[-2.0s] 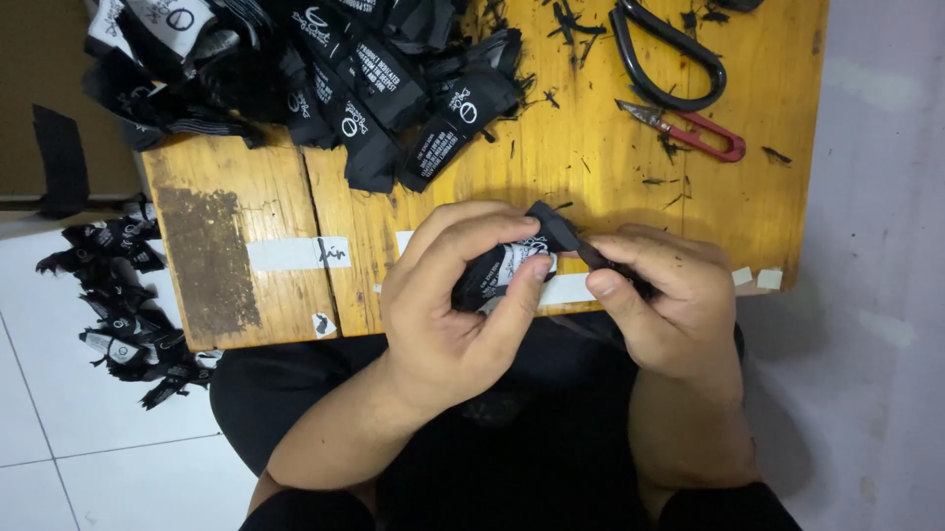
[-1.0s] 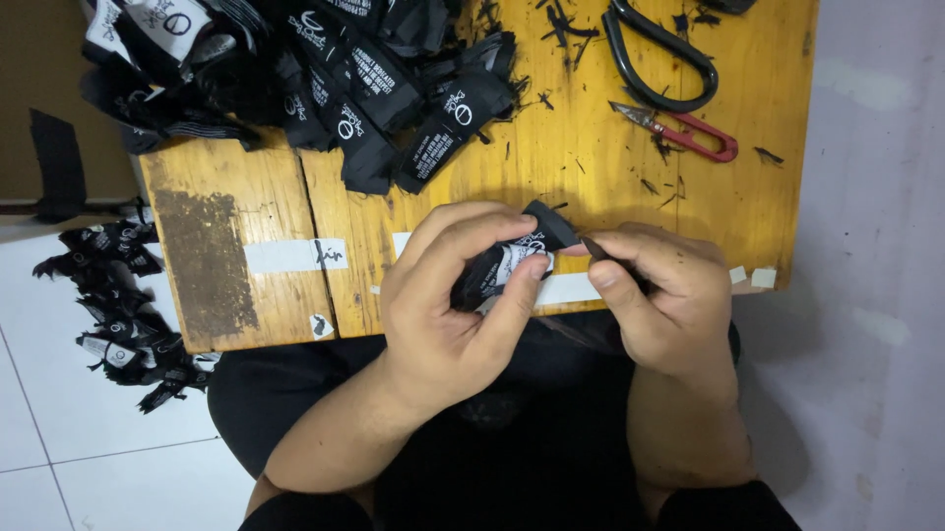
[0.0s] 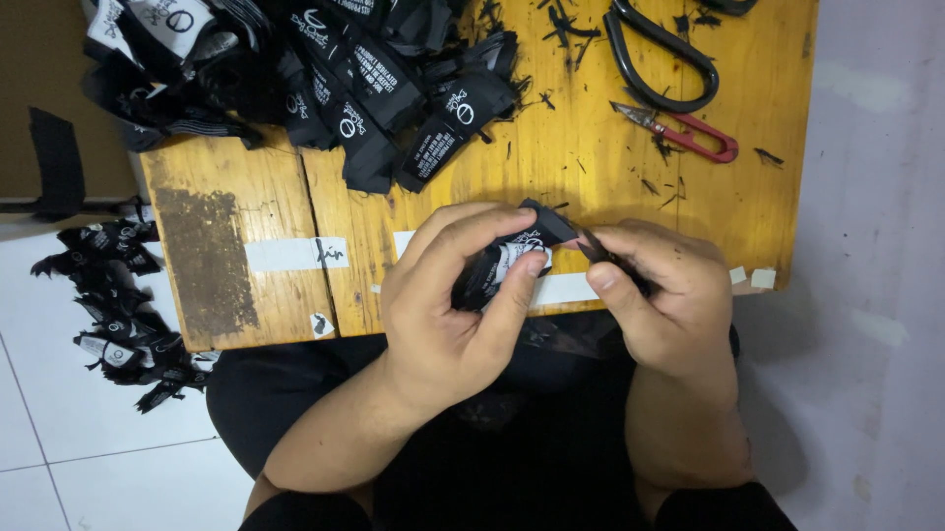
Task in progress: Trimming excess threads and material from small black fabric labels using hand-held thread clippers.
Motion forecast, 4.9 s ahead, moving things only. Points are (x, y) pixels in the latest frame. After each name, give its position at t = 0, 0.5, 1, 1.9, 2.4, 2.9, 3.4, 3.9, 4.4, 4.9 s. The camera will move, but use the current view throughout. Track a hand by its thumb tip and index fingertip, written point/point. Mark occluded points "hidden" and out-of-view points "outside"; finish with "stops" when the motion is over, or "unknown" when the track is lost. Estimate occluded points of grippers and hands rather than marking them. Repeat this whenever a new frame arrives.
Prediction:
bundle of black fabric labels: (508, 257) (510, 258) (508, 259) (510, 258) (509, 260) (503, 265) (528, 247) (515, 268) (511, 269) (500, 264)
dark thread clippers: (614, 261) (613, 262) (611, 262) (613, 261) (614, 257) (609, 271) (629, 281) (638, 277) (651, 268) (604, 276)
left hand: (538, 261)/(524, 217) (541, 262)/(527, 217) (541, 263)/(527, 219) (544, 265)/(531, 221) (540, 263)/(533, 226) (533, 263)/(530, 239) (541, 277)/(558, 259) (546, 267)/(547, 247) (544, 267)/(543, 245) (532, 257)/(534, 240)
right hand: (588, 273)/(580, 245) (586, 275)/(572, 244) (585, 270)/(576, 245) (589, 272)/(579, 246) (594, 266)/(583, 243) (576, 285)/(575, 245) (563, 274)/(580, 258) (571, 269)/(587, 261) (596, 259)/(605, 250) (582, 289)/(573, 260)

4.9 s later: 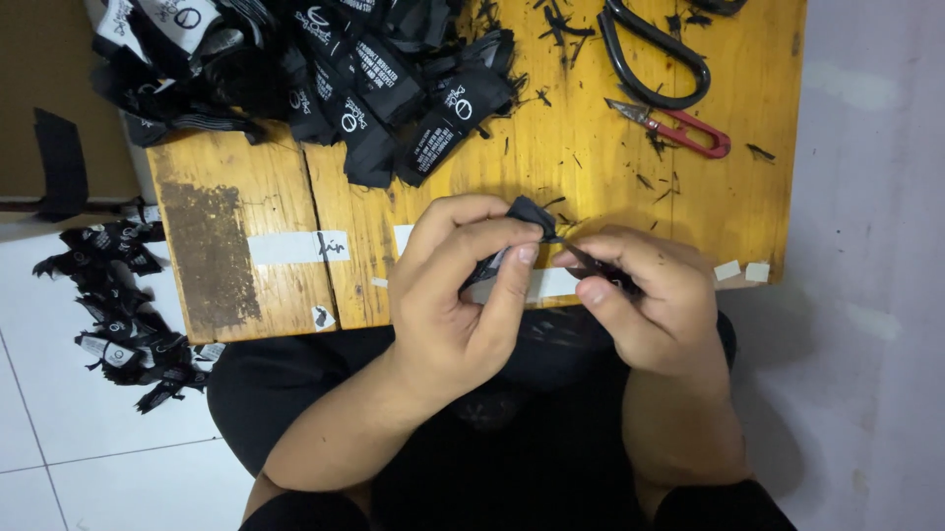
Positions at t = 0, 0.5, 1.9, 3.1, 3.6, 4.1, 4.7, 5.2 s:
bundle of black fabric labels: (499, 257) (498, 261) (502, 261) (511, 270) (510, 272) (517, 274) (507, 267) (510, 259)
dark thread clippers: (601, 270) (598, 266) (598, 261) (602, 265) (601, 270) (602, 272) (631, 263) (618, 263)
left hand: (530, 250)/(532, 232) (532, 252)/(536, 233) (545, 254)/(540, 233) (536, 270)/(536, 242) (539, 275)/(536, 242) (543, 277)/(541, 248) (526, 279)/(526, 247) (539, 278)/(506, 290)
right hand: (579, 283)/(570, 255) (566, 277)/(569, 244) (570, 272)/(570, 252) (572, 277)/(580, 242) (570, 277)/(579, 243) (576, 285)/(584, 250) (620, 269)/(605, 241) (591, 278)/(590, 244)

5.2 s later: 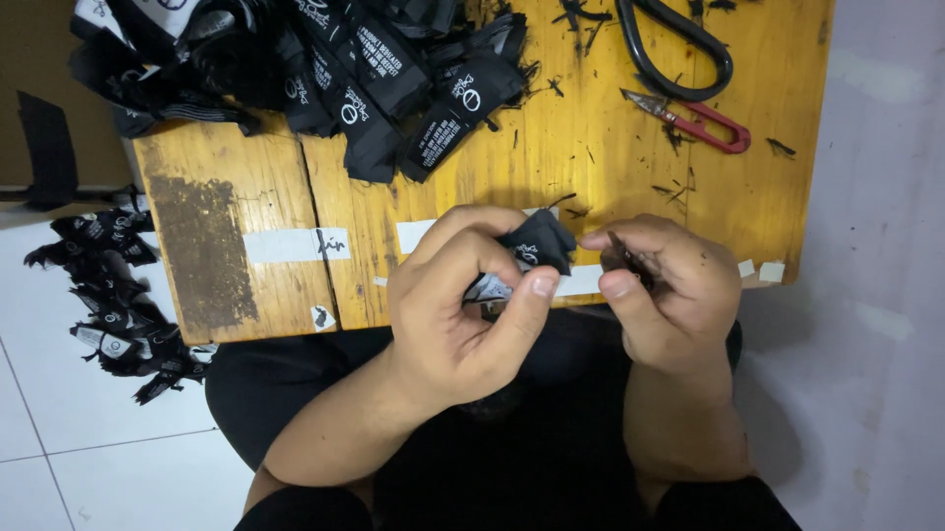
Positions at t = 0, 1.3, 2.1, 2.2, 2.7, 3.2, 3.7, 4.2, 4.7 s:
bundle of black fabric labels: (520, 258) (497, 259) (496, 258) (496, 258) (497, 259) (497, 261) (499, 262) (505, 266) (512, 274)
dark thread clippers: (629, 261) (608, 264) (606, 263) (606, 263) (604, 264) (603, 263) (612, 260) stops
left hand: (549, 278)/(515, 291) (537, 256)/(515, 233) (537, 258)/(515, 232) (537, 258)/(516, 232) (537, 260)/(519, 232) (538, 259)/(521, 231) (539, 259)/(520, 231) (541, 262)/(527, 229) (550, 275)/(541, 241)
right hand: (601, 276)/(600, 240) (570, 279)/(579, 247) (565, 276)/(578, 249) (569, 275)/(580, 250) (565, 275)/(580, 250) (565, 272)/(581, 251) (576, 267)/(584, 244) (572, 275)/(587, 244) (574, 278)/(593, 241)

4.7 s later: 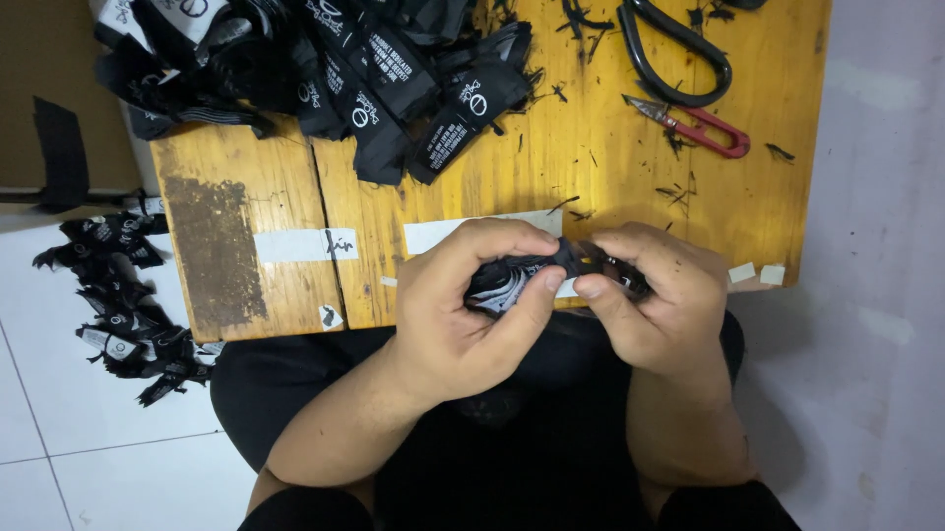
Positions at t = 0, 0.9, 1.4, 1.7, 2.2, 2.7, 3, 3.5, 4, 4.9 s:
dark thread clippers: (613, 268) (613, 271) (616, 268) (637, 265) (612, 271) (608, 273) (607, 273) (615, 268) stops
right hand: (575, 282)/(593, 246) (575, 275)/(590, 257) (583, 272)/(595, 247) (615, 269)/(605, 242) (581, 277)/(593, 252) (573, 279)/(587, 257) (573, 277)/(589, 259) (581, 270)/(596, 252) stops

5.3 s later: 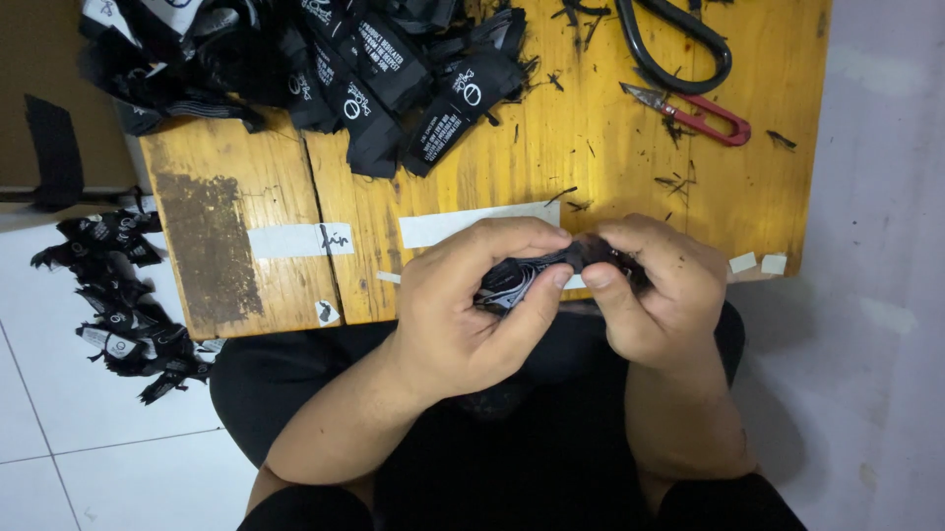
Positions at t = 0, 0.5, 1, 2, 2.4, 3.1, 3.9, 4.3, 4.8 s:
bundle of black fabric labels: (523, 274) (526, 273) (530, 277) (523, 266) (515, 262) (508, 261) (513, 262) (513, 262) (523, 268)
left hand: (558, 275)/(554, 239) (563, 278)/(558, 238) (558, 283)/(568, 247) (551, 269)/(548, 227) (556, 269)/(542, 233) (548, 266)/(530, 222) (553, 265)/(536, 226) (553, 269)/(535, 225) (563, 271)/(547, 232)
right hand: (582, 266)/(597, 236) (578, 270)/(594, 240) (578, 271)/(592, 235) (595, 266)/(599, 236) (610, 266)/(597, 239) (602, 278)/(581, 262) (585, 269)/(573, 263) (595, 270)/(582, 257) (588, 273)/(583, 261)

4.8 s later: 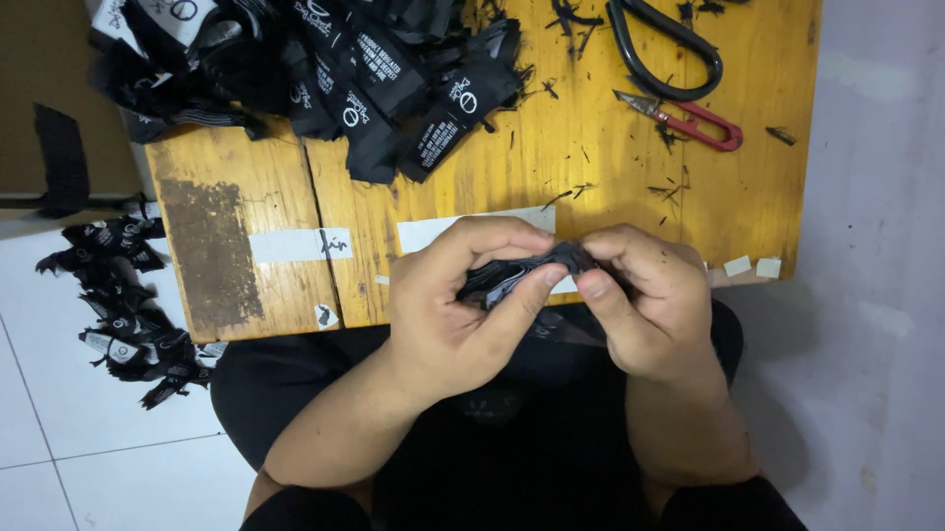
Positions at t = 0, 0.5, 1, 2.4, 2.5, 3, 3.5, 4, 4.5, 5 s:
bundle of black fabric labels: (515, 273) (515, 274) (515, 273) (526, 256) (527, 255) (519, 250) (520, 261) (524, 267) (530, 278) (526, 275)
dark thread clippers: (604, 270) (601, 257) (606, 268) (612, 238) (611, 238) (603, 242) (622, 240) (614, 249) (614, 254) (617, 257)
left hand: (555, 276)/(538, 238) (556, 278)/(540, 241) (558, 276)/(541, 238) (508, 270)/(535, 226) (511, 269)/(537, 223) (520, 272)/(533, 222) (540, 278)/(536, 229) (551, 278)/(539, 229) (557, 290)/(549, 242) (553, 287)/(545, 246)
right hand: (581, 278)/(577, 266) (595, 267)/(586, 266) (583, 276)/(572, 267) (610, 257)/(631, 229) (606, 258)/(624, 225) (594, 259)/(609, 199) (630, 255)/(614, 201) (616, 266)/(598, 218) (614, 273)/(602, 226) (617, 278)/(608, 229)

